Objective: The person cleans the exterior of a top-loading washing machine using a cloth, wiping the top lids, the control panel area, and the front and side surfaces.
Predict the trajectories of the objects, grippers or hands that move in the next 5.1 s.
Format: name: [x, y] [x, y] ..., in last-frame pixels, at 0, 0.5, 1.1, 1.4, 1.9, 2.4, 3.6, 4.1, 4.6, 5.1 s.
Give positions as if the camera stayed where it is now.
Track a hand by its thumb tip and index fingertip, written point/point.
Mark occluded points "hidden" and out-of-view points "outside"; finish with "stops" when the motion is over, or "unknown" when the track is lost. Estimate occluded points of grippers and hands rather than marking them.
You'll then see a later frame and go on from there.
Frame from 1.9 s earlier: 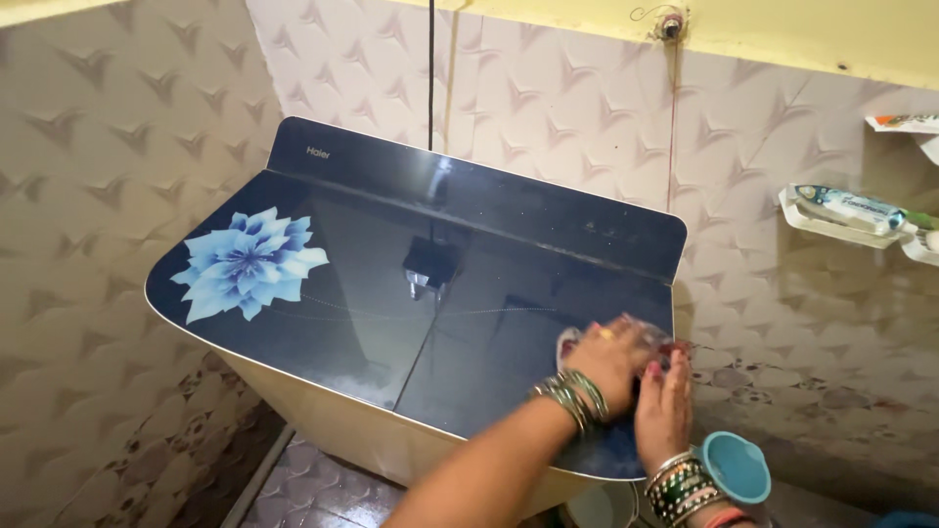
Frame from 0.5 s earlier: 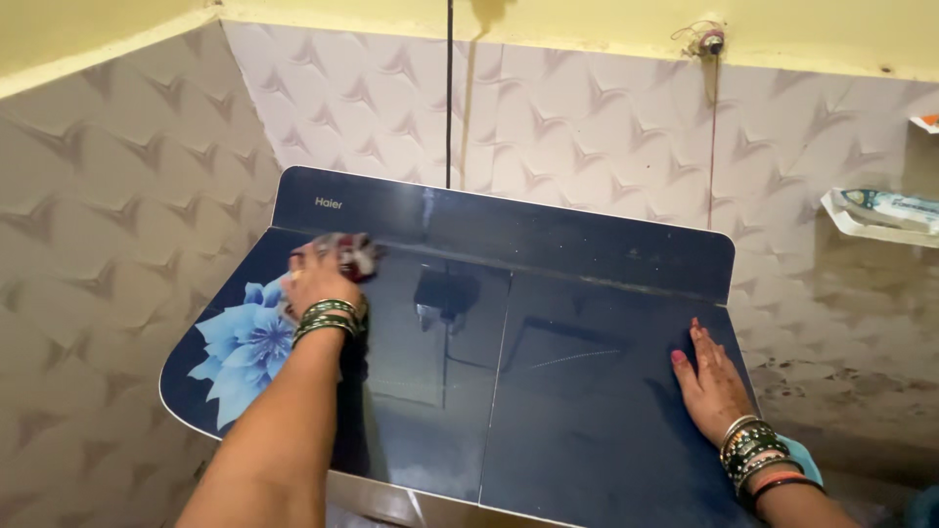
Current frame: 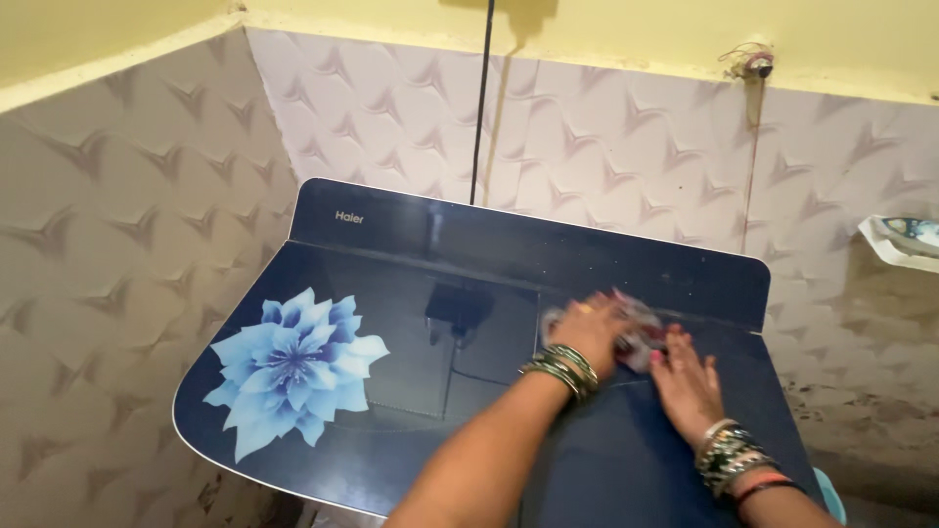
grey and maroon patterned cloth: [613, 329] [296, 256] [562, 357] [313, 317] [639, 427] [393, 295] [451, 274] [605, 273] [675, 310] [479, 308]
left hand: [609, 351]/[634, 321] [316, 275]/[298, 236] [557, 368]/[556, 339] [315, 349]/[303, 300] [635, 452]/[642, 409] [403, 331]/[384, 289] [475, 294]/[453, 254] [585, 285]/[619, 250] [686, 335]/[672, 283] [480, 320]/[470, 287]
right hand: [654, 357]/[674, 327] [610, 356]/[629, 321] [626, 344]/[636, 317] [620, 353]/[633, 323] [669, 343]/[650, 335] [729, 384]/[734, 359] [725, 381]/[738, 355] [746, 381]/[766, 349] [750, 380]/[781, 349] [764, 380]/[788, 355]

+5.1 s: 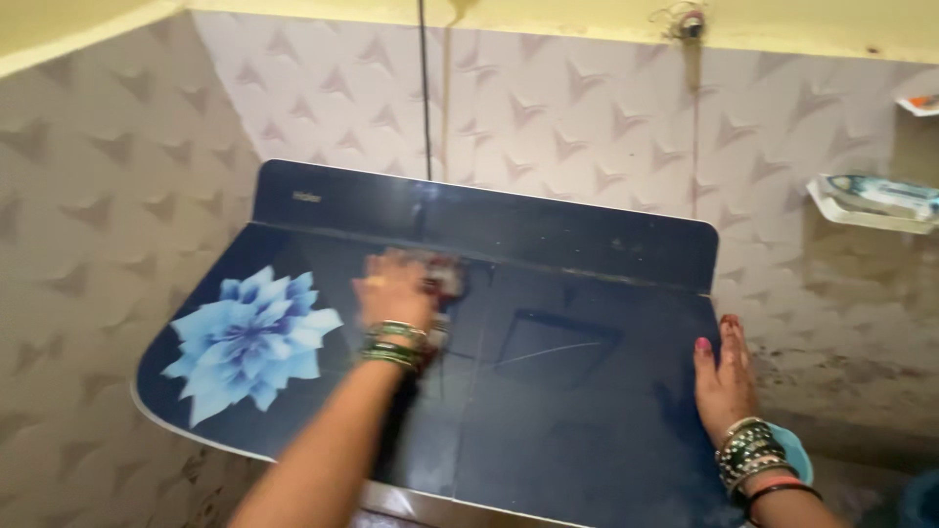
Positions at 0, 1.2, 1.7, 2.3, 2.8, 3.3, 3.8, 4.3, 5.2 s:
grey and maroon patterned cloth: [425, 283] [192, 346] [548, 369] [392, 280] [423, 271] [506, 255] [358, 220] [443, 279] [407, 310]
left hand: [426, 295]/[416, 263] [205, 349]/[179, 335] [539, 399]/[551, 360] [386, 261]/[389, 247] [427, 309]/[424, 253] [526, 272]/[524, 239] [360, 245]/[355, 199] [452, 281]/[435, 250] [413, 322]/[405, 286]
right hand: [701, 341]/[729, 316] [567, 349]/[582, 320] [602, 331]/[605, 311] [591, 332]/[598, 315] [601, 338]/[607, 314] [593, 335]/[617, 302] [603, 331]/[632, 299] [607, 330]/[637, 299] [684, 360]/[710, 336]

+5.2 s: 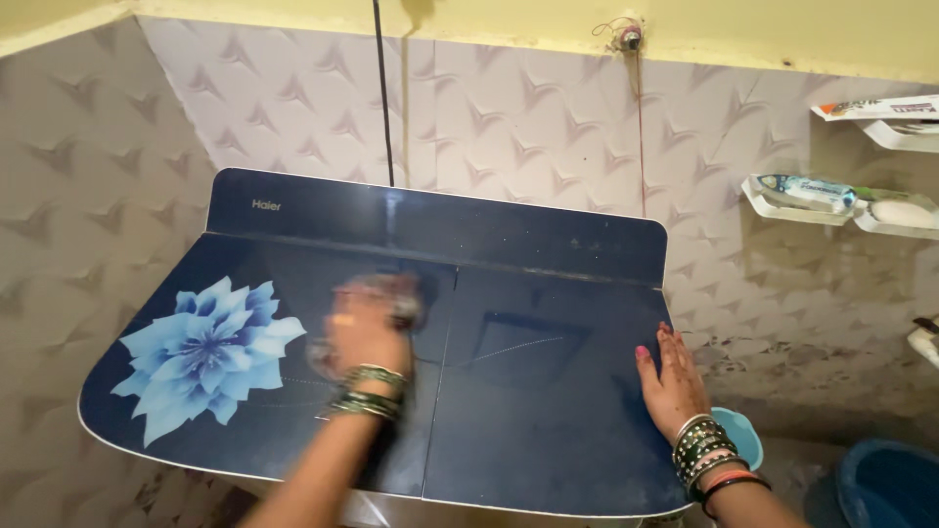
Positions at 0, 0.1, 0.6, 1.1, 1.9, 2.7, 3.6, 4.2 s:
grey and maroon patterned cloth: [376, 312] [476, 330] [397, 269] [580, 272] [316, 322] [221, 344] [251, 256] [326, 242]
left hand: [381, 324]/[373, 289] [478, 350]/[479, 315] [412, 298]/[401, 252] [610, 307]/[597, 259] [333, 334]/[316, 308] [248, 351]/[221, 320] [271, 261]/[260, 240] [336, 278]/[334, 228]
right hand: [641, 350]/[664, 327] [650, 347]/[668, 326] [676, 344]/[680, 325] [671, 348]/[682, 327] [634, 365]/[655, 326] [510, 357]/[515, 318] [477, 303]/[494, 275] [492, 289]/[512, 261]

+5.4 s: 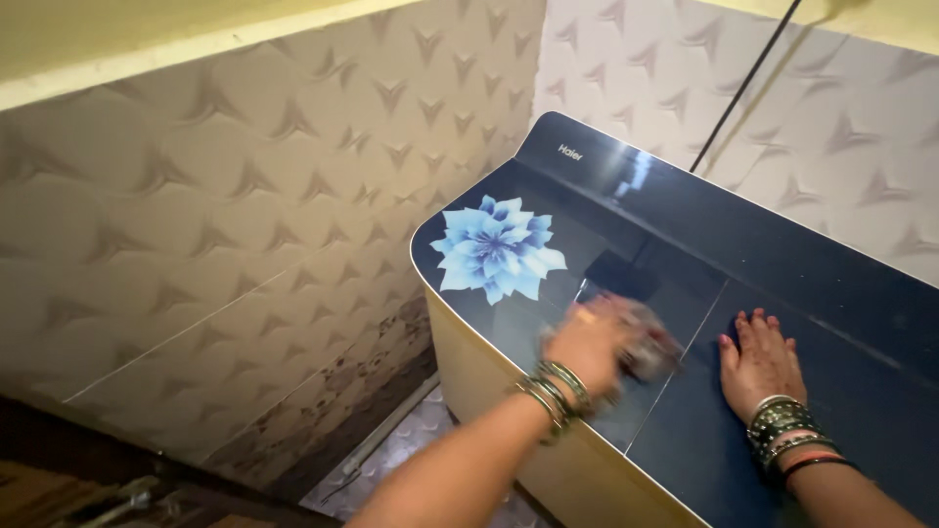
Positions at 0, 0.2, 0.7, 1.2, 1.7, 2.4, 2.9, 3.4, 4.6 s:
grey and maroon patterned cloth: [624, 342] [475, 239] [645, 374] [473, 226] [678, 321] [693, 304] [503, 198] [713, 350] [669, 302]
left hand: [606, 390]/[640, 333] [480, 261]/[485, 223] [640, 397]/[661, 363] [487, 233]/[484, 202] [683, 358]/[707, 316] [706, 323]/[711, 301] [511, 218]/[513, 177] [714, 369]/[734, 341] [684, 318]/[678, 286]
right hand: [723, 337]/[745, 313] [702, 345]/[728, 319] [734, 346]/[736, 333] [735, 350]/[737, 338] [748, 352]/[779, 336] [741, 352]/[787, 338] [740, 352]/[787, 342] [788, 363]/[818, 351] outside

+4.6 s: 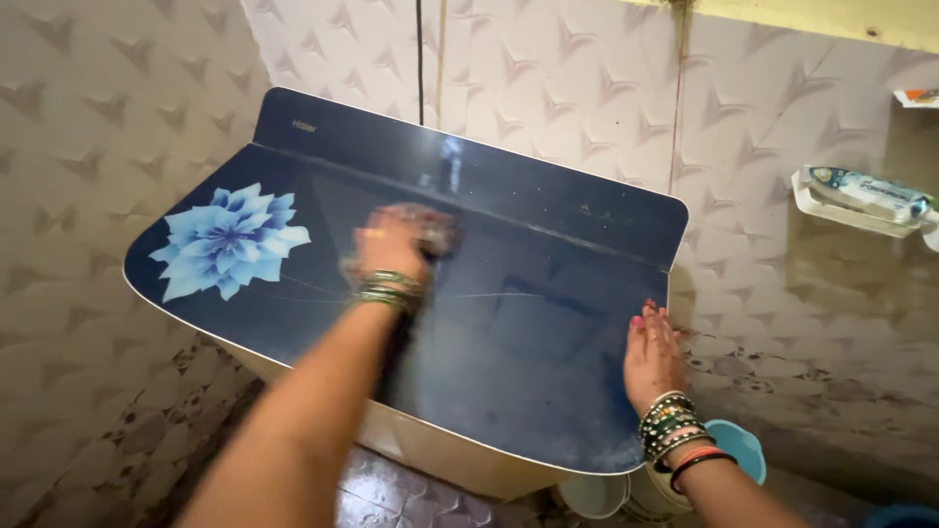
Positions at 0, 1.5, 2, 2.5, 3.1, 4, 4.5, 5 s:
grey and maroon patterned cloth: [409, 239] [588, 317] [343, 247] [562, 393] [425, 310] [416, 259] [399, 233] [466, 264]
left hand: [421, 249]/[418, 223] [589, 332]/[600, 300] [368, 266]/[361, 236] [548, 407]/[568, 373] [429, 323]/[427, 297] [408, 266]/[392, 231] [405, 234]/[405, 213] [448, 231]/[450, 236]
right hand: [635, 322]/[648, 305] [644, 323]/[668, 308] [634, 323]/[646, 310] [640, 344]/[651, 326] [596, 352]/[609, 333] [600, 330]/[619, 314] [606, 328]/[622, 313] [587, 325]/[609, 308]

